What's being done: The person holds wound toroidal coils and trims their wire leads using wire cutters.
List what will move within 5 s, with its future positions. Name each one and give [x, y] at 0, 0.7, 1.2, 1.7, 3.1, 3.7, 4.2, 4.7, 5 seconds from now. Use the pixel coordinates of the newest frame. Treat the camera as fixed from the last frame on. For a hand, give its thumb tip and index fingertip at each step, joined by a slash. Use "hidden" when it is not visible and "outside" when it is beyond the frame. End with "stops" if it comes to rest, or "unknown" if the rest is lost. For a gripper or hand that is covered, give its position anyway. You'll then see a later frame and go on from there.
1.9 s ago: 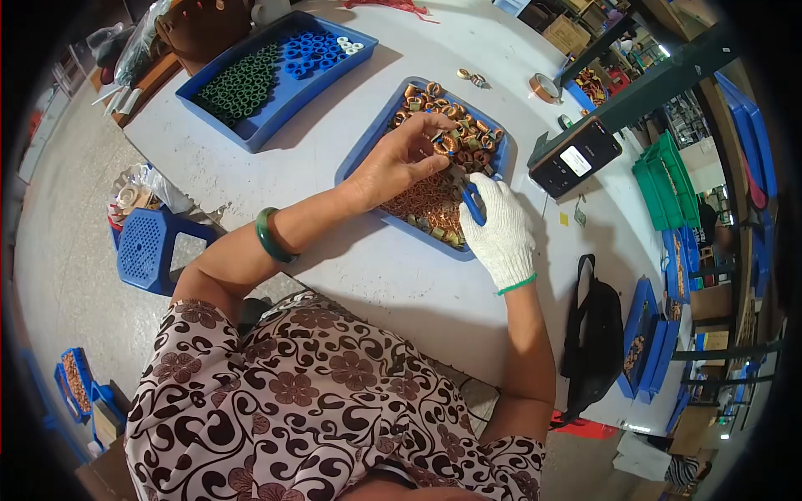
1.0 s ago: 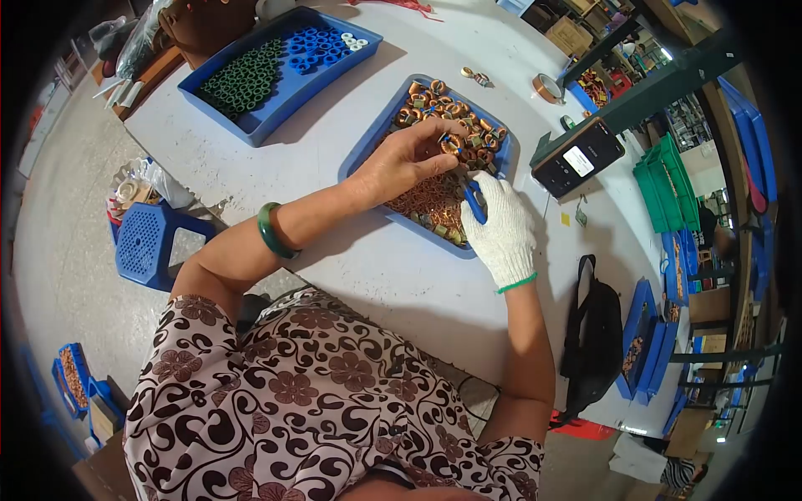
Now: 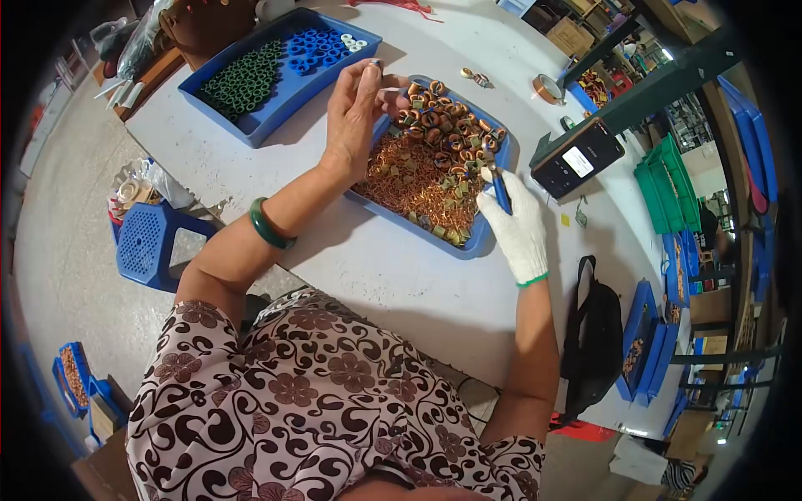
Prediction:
blue-handled wire cutters: [497, 183] [507, 172] [518, 166] [510, 170] [478, 179] stops
copper-wound toroidal coil: hidden hidden hidden [455, 180] [451, 141] stops
left hand: [371, 66]/[384, 67] [438, 180]/[438, 158] [446, 180]/[446, 156] [447, 197]/[449, 172] [443, 141]/[458, 133] stops
right hand: [482, 196]/[489, 178] [488, 200]/[496, 168] [501, 187]/[508, 157] [489, 183]/[499, 161] [486, 195]/[487, 162] stops

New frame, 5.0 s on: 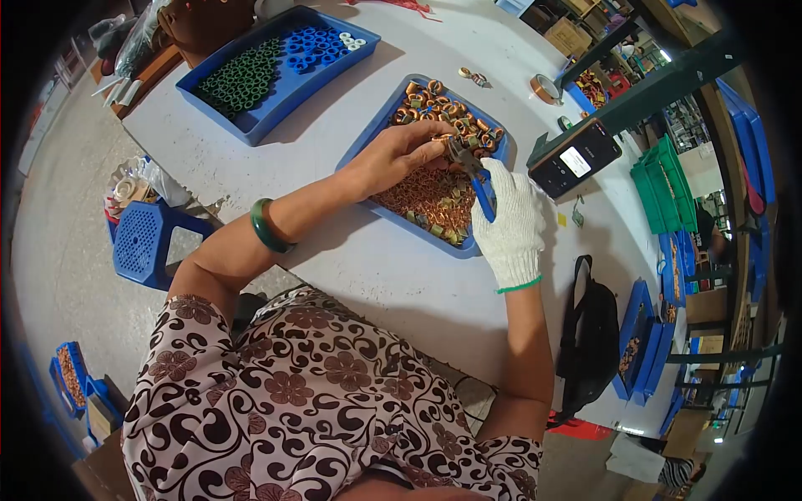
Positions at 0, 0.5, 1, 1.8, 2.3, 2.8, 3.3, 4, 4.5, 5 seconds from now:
right hand: [485, 200]/[487, 163] [481, 205]/[485, 167] [472, 205]/[485, 173] [476, 199]/[487, 165] [474, 201]/[484, 167] [478, 199]/[488, 165] [477, 200]/[489, 165] [483, 197]/[490, 165] [483, 199]/[488, 165] [473, 212]/[485, 170]

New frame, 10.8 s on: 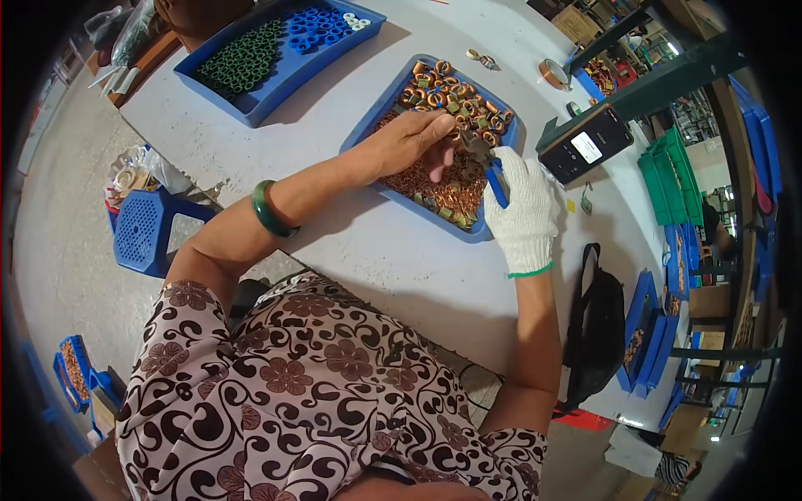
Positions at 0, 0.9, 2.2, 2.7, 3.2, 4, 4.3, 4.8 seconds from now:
left hand: [455, 118]/[456, 147] [463, 144]/[463, 124] [451, 107]/[459, 126] [453, 115]/[461, 129] [453, 110]/[463, 125] [457, 115]/[462, 128] stops

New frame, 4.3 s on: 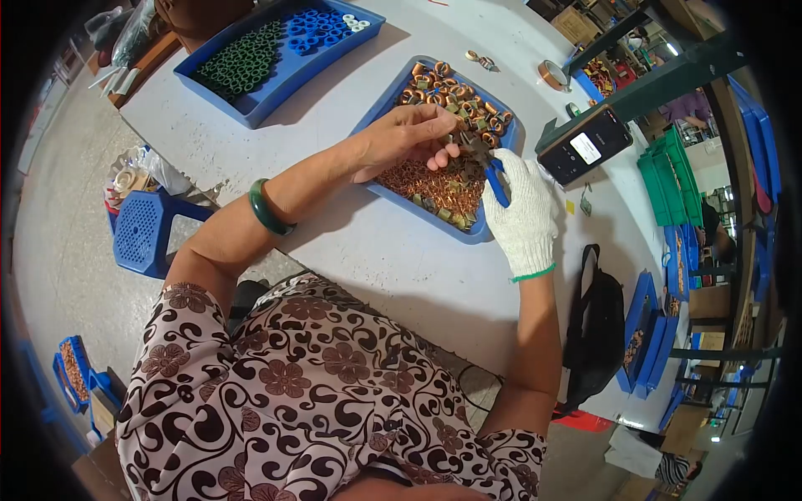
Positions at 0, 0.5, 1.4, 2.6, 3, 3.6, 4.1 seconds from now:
left hand: [456, 116]/[460, 129] [455, 117]/[460, 132] [456, 117]/[461, 129] [451, 141]/[459, 115] [449, 149]/[462, 126] [444, 152]/[459, 128] [456, 137]/[464, 127]

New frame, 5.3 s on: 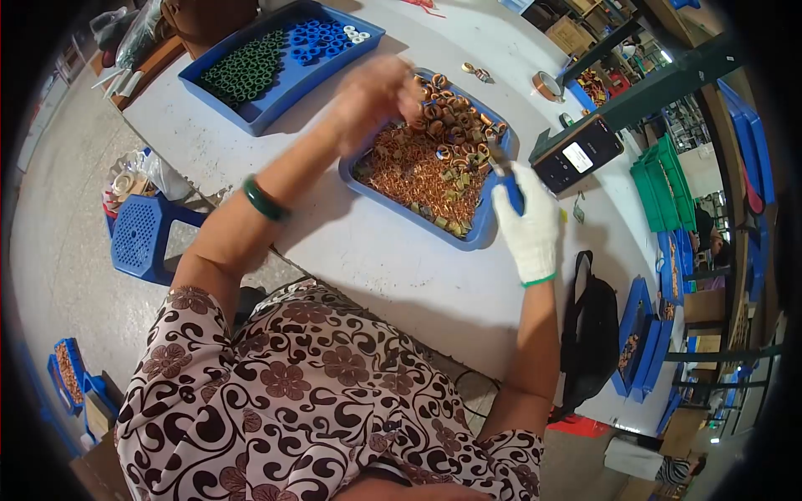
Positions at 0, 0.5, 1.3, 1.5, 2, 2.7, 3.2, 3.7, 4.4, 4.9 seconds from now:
blue-handled wire cutters: [508, 178] [488, 177] [479, 178] [478, 178] [478, 178] [465, 181] [455, 185] stops
copper-wound toroidal coil: hidden [455, 133] [448, 136] [446, 141] [446, 154] [440, 161] [449, 165] stops
left hand: [398, 58]/[420, 72] [450, 129]/[462, 148] [447, 127]/[452, 148] [446, 126]/[454, 149] [445, 134]/[449, 163] [437, 141]/[451, 173] [450, 154]/[453, 166] [453, 153]/[457, 165] [451, 153]/[462, 165] [448, 150]/[457, 170]
right hand: [498, 188]/[509, 167] [482, 190]/[495, 158] [475, 193]/[485, 161] [475, 195]/[485, 164] [475, 193]/[484, 158] [466, 204]/[479, 180] [462, 206]/[477, 185] [463, 207]/[478, 185] [460, 206]/[476, 181] [458, 211]/[472, 187]

